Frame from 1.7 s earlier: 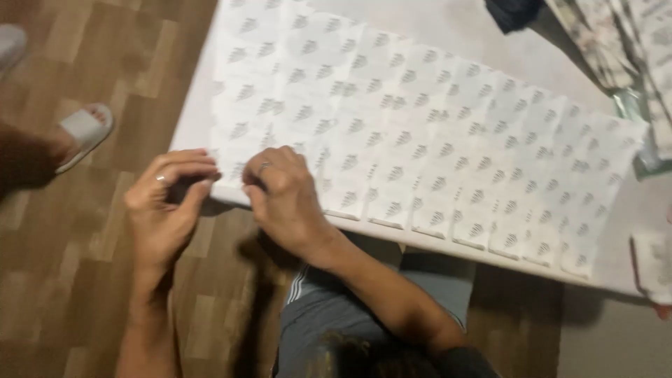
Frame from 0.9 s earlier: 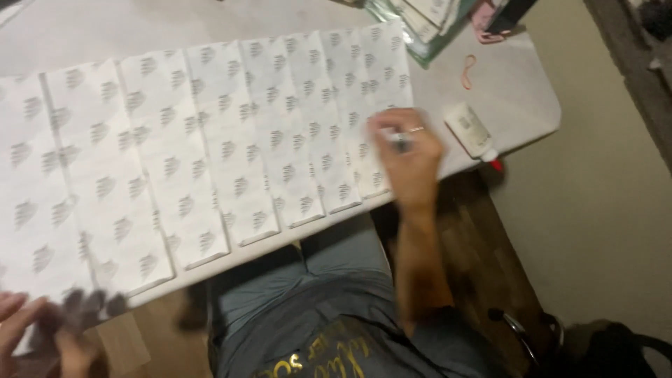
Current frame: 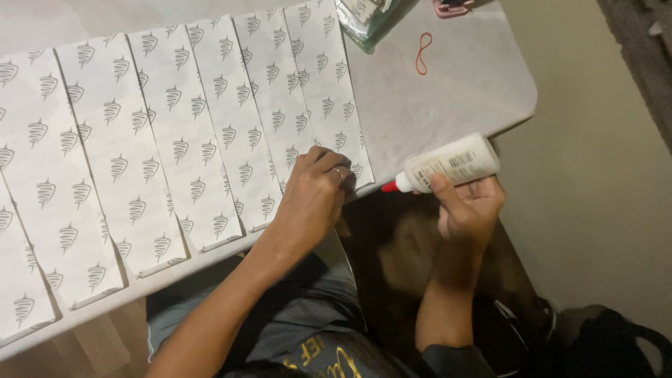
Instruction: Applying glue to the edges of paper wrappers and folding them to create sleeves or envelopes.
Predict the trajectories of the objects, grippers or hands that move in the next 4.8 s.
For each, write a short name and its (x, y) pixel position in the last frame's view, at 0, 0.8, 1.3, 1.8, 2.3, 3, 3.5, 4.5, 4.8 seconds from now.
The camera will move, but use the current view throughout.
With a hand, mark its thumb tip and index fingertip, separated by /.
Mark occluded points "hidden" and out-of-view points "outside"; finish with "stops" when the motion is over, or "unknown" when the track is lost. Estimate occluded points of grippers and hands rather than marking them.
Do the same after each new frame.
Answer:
white glue bottle with red tip: (449, 165) (410, 183) (407, 183) (408, 183) (450, 182) (430, 177) (451, 174) (362, 199) (388, 191)
left hand: (346, 184)/(350, 180) (350, 204)/(352, 183) (353, 201)/(354, 186) (354, 200)/(355, 185) (357, 192)/(353, 185) (340, 184)/(353, 182) (342, 185)/(356, 181) (296, 220)/(302, 206) (302, 224)/(303, 204)
right hand: (425, 179)/(452, 156) (391, 196)/(415, 172) (390, 196)/(415, 172) (389, 194)/(415, 171) (434, 189)/(464, 171) (413, 183)/(441, 163) (440, 177)/(465, 159) (346, 215)/(364, 191) (375, 205)/(394, 182)

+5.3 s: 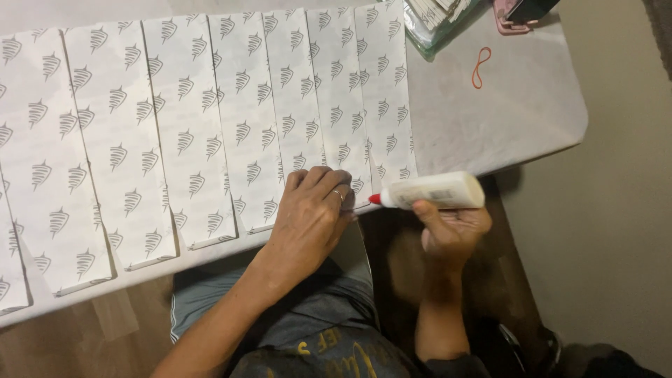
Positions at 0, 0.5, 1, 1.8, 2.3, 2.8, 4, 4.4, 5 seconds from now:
white glue bottle with red tip: (432, 192) (403, 195) (404, 194) (399, 195) (352, 205) (352, 205) (354, 202) (419, 196) (326, 205)
left hand: (347, 212)/(348, 195) (340, 196)/(347, 200) (335, 198)/(349, 195) (308, 208)/(309, 208) (293, 226)/(303, 211) (298, 226)/(302, 211) (289, 209)/(303, 211) (283, 215)/(300, 220) (254, 239)/(254, 224)
right hand: (415, 204)/(441, 182) (386, 205)/(411, 181) (386, 206)/(412, 183) (383, 211)/(409, 182) (339, 222)/(355, 199) (337, 219)/(355, 195) (337, 215)/(355, 188) (407, 209)/(438, 178) (314, 224)/(328, 197)

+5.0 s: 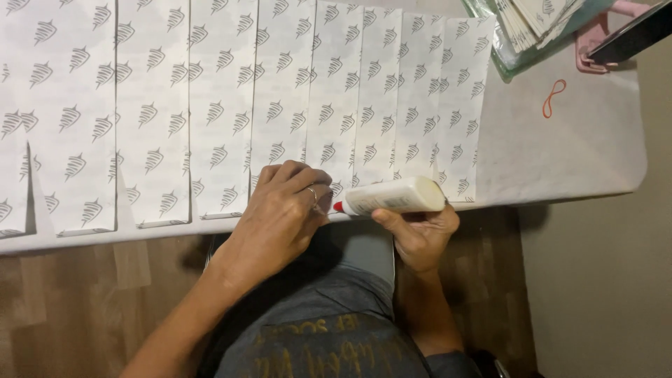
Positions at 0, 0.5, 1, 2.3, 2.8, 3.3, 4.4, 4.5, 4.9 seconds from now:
white glue bottle with red tip: (393, 196) (398, 196) (404, 195) (371, 193) (404, 195) (416, 195) (351, 186) (343, 193) (343, 188)
left hand: (322, 213)/(325, 199) (322, 219)/(326, 199) (325, 214)/(325, 200) (307, 193)/(323, 201) (313, 197)/(327, 200) (309, 200)/(325, 200) (265, 213)/(265, 212) (263, 215)/(267, 207) (265, 224)/(267, 203)
right hand: (378, 212)/(396, 189) (386, 209)/(404, 188) (390, 208)/(410, 185) (358, 206)/(378, 182) (389, 204)/(418, 178) (399, 205)/(434, 177) (336, 205)/(353, 182) stops

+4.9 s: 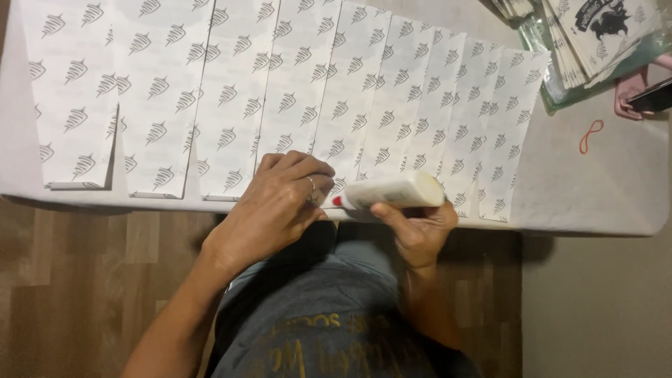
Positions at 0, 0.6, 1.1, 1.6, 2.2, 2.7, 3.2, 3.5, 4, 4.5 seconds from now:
white glue bottle with red tip: (392, 192) (402, 194) (378, 193) (374, 188) (405, 191) (338, 184) (347, 183) (325, 179) (363, 187) (356, 186)
left hand: (320, 215)/(325, 194) (326, 209)/(327, 193) (320, 190)/(326, 198) (310, 186)/(330, 194) (262, 176)/(270, 186) (271, 213)/(265, 201) (273, 218)/(270, 195) (275, 219)/(270, 197) (278, 199)/(275, 192) (258, 188)/(268, 200)
right hand: (380, 207)/(397, 188) (386, 208)/(409, 189) (360, 204)/(383, 182) (359, 201)/(380, 181) (389, 205)/(424, 179) (326, 201)/(341, 178) (332, 198)/(346, 176) (309, 196)/(322, 173) (348, 202)/(370, 178) (345, 201)/(361, 180)

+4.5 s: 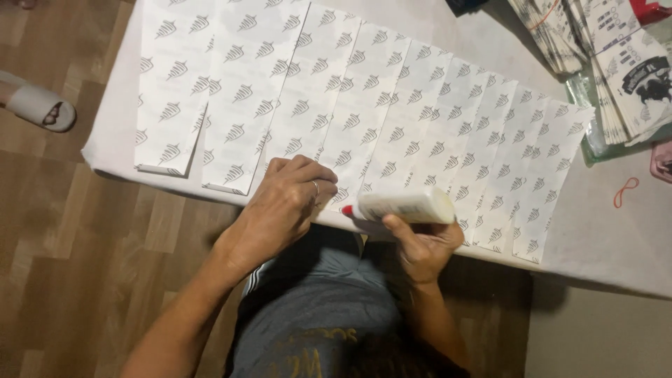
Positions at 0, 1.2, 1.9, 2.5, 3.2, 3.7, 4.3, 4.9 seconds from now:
white glue bottle with red tip: (403, 206) (365, 191) (358, 188) (368, 188) (362, 191) (352, 187) (293, 169) (289, 168)
left hand: (318, 194)/(324, 207) (273, 202)/(264, 195) (272, 213)/(277, 186) (279, 198)/(276, 185) (267, 200)/(277, 189) (263, 196)/(282, 185) (220, 188)/(219, 172) (214, 204)/(217, 169)
right hand: (390, 218)/(408, 201) (349, 210)/(370, 189) (345, 206)/(358, 187) (351, 204)/(367, 189) (344, 206)/(358, 191) (337, 203)/(351, 188) (283, 190)/(294, 173) (276, 189)/(287, 166)

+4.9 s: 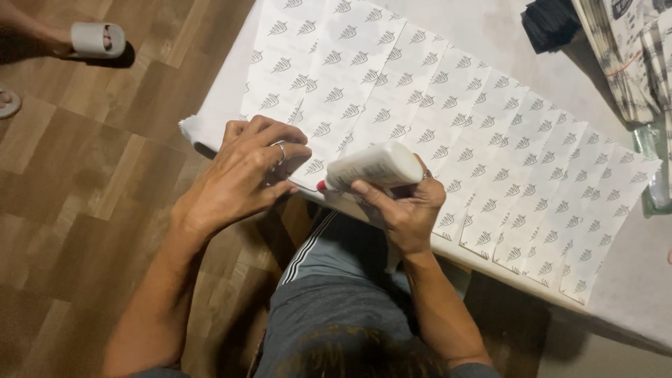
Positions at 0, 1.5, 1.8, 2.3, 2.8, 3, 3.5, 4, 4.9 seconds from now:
white glue bottle with red tip: (373, 168) (352, 158) (376, 167) (342, 132) (287, 116) (312, 128) (294, 125) (312, 133) (304, 127)
left hand: (294, 190)/(305, 158) (299, 159)/(310, 163) (293, 152)/(315, 158) (261, 142)/(261, 129) (244, 159)/(257, 128) (242, 159)/(258, 129) (246, 158)/(254, 130) (256, 151)/(258, 127) (237, 142)/(260, 130)
right hand: (356, 185)/(372, 166) (336, 173)/(354, 155) (365, 183)/(381, 166) (324, 153)/(342, 131) (271, 139)/(288, 114) (297, 147)/(312, 123) (277, 147)/(296, 121) (293, 152)/(315, 130) (283, 146)/(297, 122)

